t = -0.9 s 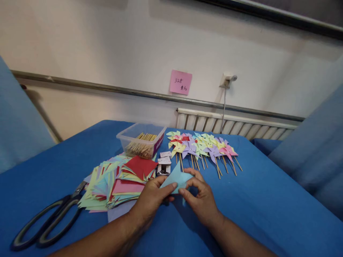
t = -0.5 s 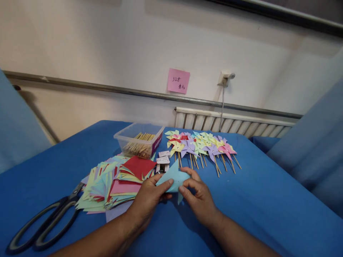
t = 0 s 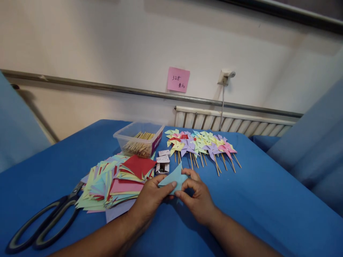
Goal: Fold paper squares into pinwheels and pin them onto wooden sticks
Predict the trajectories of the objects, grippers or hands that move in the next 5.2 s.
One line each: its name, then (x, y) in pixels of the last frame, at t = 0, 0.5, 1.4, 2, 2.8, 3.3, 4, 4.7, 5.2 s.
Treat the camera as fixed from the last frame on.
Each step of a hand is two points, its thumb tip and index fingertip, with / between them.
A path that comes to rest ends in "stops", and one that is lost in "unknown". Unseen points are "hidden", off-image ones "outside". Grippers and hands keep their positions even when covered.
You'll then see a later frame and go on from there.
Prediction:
light blue paper square: (175, 179) (175, 179) (181, 181) (180, 186) (185, 177) (176, 176) (174, 172) (170, 180) (169, 178)
left hand: (178, 182)/(177, 183) (179, 184)/(177, 182) (180, 182)/(178, 178) (173, 175)/(177, 180) (176, 180)/(180, 181) (172, 174)/(176, 173) (171, 174)/(171, 170) (174, 177)/(174, 171) (171, 173)/(173, 168)
right hand: (177, 192)/(181, 197) (178, 193)/(182, 196) (185, 180)/(184, 179) (185, 181)/(184, 179) (191, 173)/(191, 173) (188, 176)/(185, 183) (183, 182)/(184, 193) (188, 181)/(188, 174) (192, 184)/(191, 169)

